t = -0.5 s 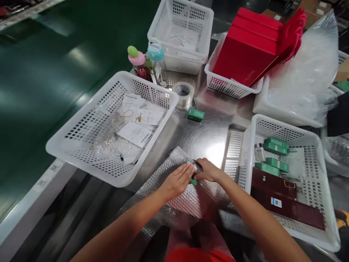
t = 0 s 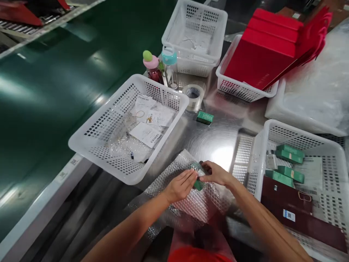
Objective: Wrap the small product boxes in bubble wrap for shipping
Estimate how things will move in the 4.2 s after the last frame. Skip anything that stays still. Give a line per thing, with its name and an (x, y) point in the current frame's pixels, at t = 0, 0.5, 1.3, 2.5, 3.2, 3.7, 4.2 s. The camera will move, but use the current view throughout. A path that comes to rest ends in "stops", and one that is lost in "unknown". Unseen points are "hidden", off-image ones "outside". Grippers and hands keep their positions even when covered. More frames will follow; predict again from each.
small green product box: (197, 180) (196, 180) (191, 182) (186, 181) (196, 177) (181, 191) (197, 179)
clear bubble wrap sheet: (180, 191) (179, 191) (169, 193) (164, 204) (170, 200) (155, 211) (155, 219)

